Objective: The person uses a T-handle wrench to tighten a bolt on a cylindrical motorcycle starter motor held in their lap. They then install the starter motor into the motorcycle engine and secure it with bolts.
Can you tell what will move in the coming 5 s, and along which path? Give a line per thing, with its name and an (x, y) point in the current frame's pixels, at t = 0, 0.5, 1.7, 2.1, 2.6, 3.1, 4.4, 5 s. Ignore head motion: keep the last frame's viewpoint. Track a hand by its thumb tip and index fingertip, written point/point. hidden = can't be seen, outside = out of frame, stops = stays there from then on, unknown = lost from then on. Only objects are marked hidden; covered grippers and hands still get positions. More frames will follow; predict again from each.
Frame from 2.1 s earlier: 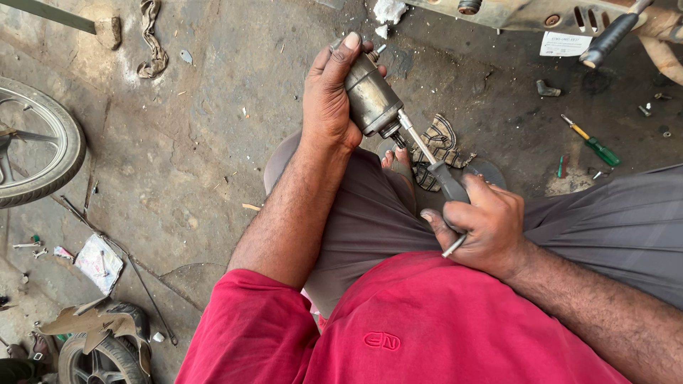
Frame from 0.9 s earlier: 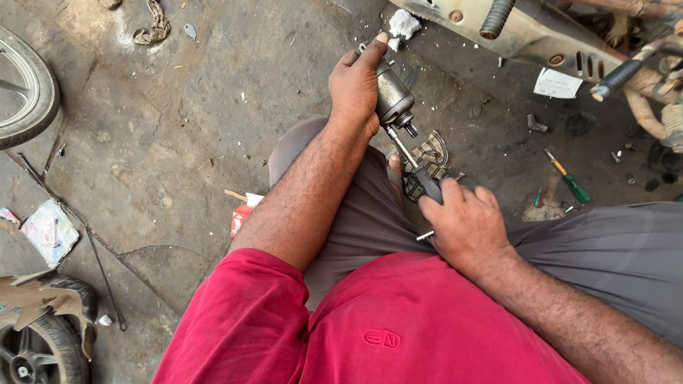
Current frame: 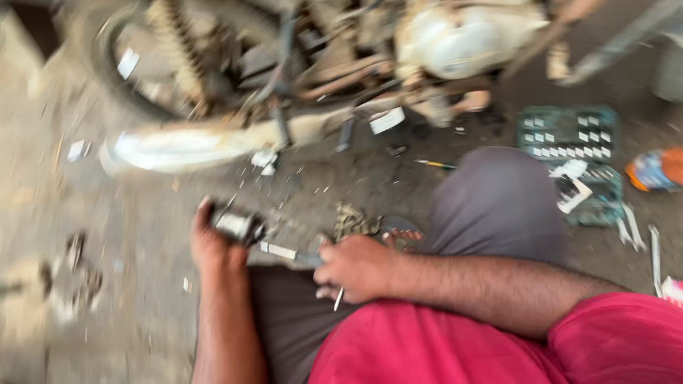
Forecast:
cylindrical metal starter motor: (235, 225) (318, 253) (391, 172) (402, 183) (392, 286) (378, 178) (468, 87) (510, 49)
T-handle socket wrench: (302, 258) (624, 257) hidden hidden hidden hidden hidden hidden
striped cloth rag: (355, 222) (355, 222) (355, 226) (365, 230) (413, 315) (424, 234) (396, 153) (422, 87)
left hand: (206, 200)/(214, 198) (308, 226)/(315, 224) (351, 236)/(348, 212) (362, 212)/(351, 216) (427, 300)/(390, 236) (427, 192)/(371, 137) (408, 106)/(433, 52) outside
right hand: (324, 299)/(331, 282) (587, 270)/(610, 280) (404, 159)/(379, 164) (414, 168)/(392, 168) (408, 331)/(386, 262) (409, 195)/(398, 177) (486, 91)/(481, 71) (510, 75)/(534, 32)

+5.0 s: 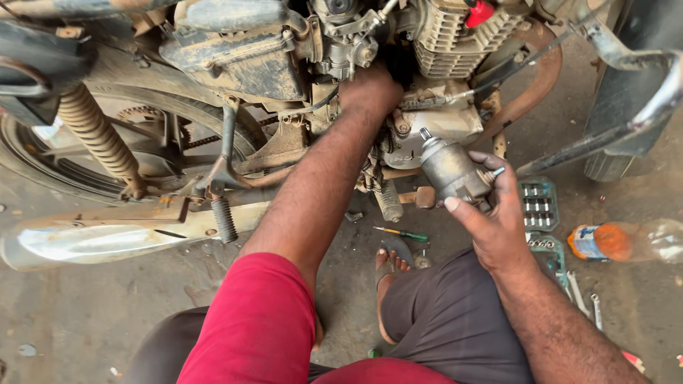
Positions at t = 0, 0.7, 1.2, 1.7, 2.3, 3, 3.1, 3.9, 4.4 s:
cylindrical metal starter motor: (452, 172) (417, 80) (409, 79) (399, 79) (395, 74) (395, 75) (394, 77) (398, 80) (398, 81)
striped cloth rag: (376, 165) (388, 144) (388, 149) (382, 144) (381, 149) (395, 134) (392, 140) (389, 135) (390, 135)
left hand: (401, 73)/(377, 69) (394, 75)/(383, 75) (396, 58)/(378, 66) (382, 93)/(378, 98) (378, 100)/(370, 97) (384, 96)/(378, 97) (385, 100)/(373, 97) (385, 91)/(379, 81) (381, 89)/(370, 91)
right hand: (453, 202)/(474, 155) (411, 114)/(434, 67) (404, 109)/(429, 54) (398, 104)/(416, 56) (406, 93)/(417, 51) (405, 90)/(414, 52) (407, 88)/(411, 49) (418, 90)/(420, 70) (420, 88)/(421, 76)

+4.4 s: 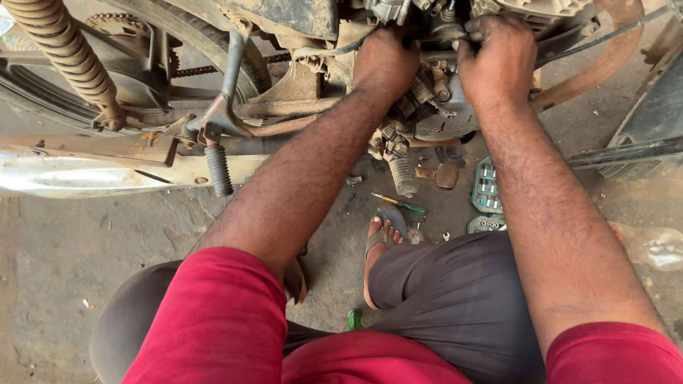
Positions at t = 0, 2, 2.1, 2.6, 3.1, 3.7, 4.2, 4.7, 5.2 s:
striped cloth rag: (416, 98) (394, 96) hidden hidden hidden (392, 103) (402, 100) (409, 102) (417, 104)
red-handled pliers: hidden hidden hidden (478, 351) (478, 366) hidden hidden (504, 160) (444, 76)
left hand: (418, 41)/(403, 41) (410, 40)/(401, 30) (399, 42)/(391, 32) unknown
right hand: (464, 48)/(470, 33) (452, 40)/(471, 28) unknown

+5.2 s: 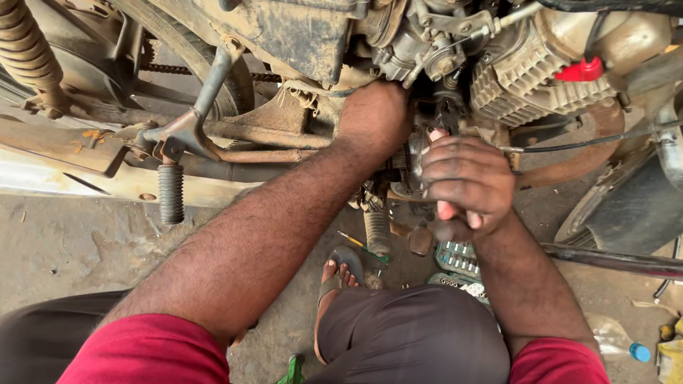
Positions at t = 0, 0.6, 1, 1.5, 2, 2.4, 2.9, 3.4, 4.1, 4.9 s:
striped cloth rag: (403, 160) hidden hidden hidden (399, 160) (397, 160) (394, 159) (377, 152) hidden hidden
red-handled pliers: (445, 155) (451, 162) (459, 201) (466, 183) (453, 195) (462, 174) (554, 250) hidden hidden outside
left hand: (407, 108)/(395, 111) (401, 112)/(401, 113) (400, 110)/(400, 109) (406, 115)/(396, 114) (405, 107)/(394, 113) (408, 106)/(395, 111) (417, 100)/(392, 109) (408, 99)/(397, 88) (404, 76)/(396, 61) (428, 59)/(415, 41)
right hand: (437, 245)/(433, 201) (453, 225)/(445, 196) (458, 260)/(453, 228) (471, 255)/(458, 217) (430, 246)/(435, 211) (437, 215)/(440, 188) (637, 327)/(554, 274) (474, 315)/(474, 318) (417, 338)/(422, 341) (399, 328)/(409, 328)

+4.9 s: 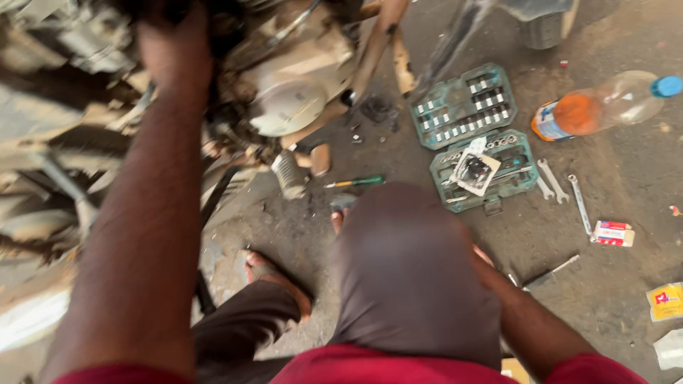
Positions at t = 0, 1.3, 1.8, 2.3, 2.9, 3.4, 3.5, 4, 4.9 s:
striped cloth rag: hidden (263, 100) (203, 193) (203, 222) (166, 246) (159, 255) (157, 256) (149, 258) (154, 249)
small metal bolt: hidden (432, 148) outside hidden hidden hidden hidden hidden hidden
left hand: (199, 1)/outside (227, 23)/outside (210, 204)/(199, 178) (200, 217)/(188, 191) (142, 228)/(142, 222) (134, 237)/(132, 240) (133, 238)/(130, 241) (130, 237)/(127, 240) (130, 225)/(125, 220)
right hand: (417, 230)/(428, 224) (441, 143)/(444, 132) outside outside outside outside outside outside outside

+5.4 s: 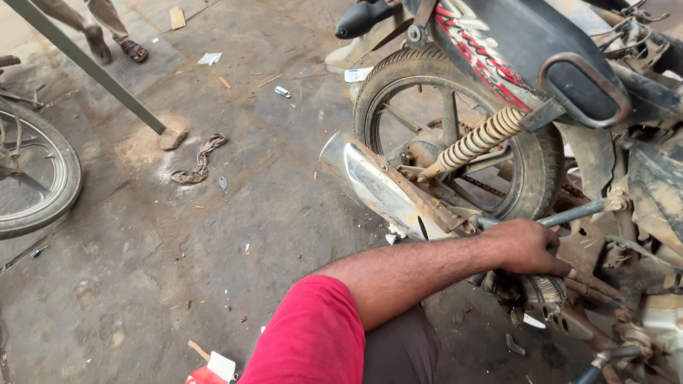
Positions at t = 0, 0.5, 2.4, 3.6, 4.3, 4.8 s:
striped cloth rag: (530, 290) (510, 292) (487, 320) outside hidden hidden
left hand: (569, 276)/(545, 260) (551, 279)/(533, 259) (501, 306)/(469, 292) outside/(642, 367) outside outside

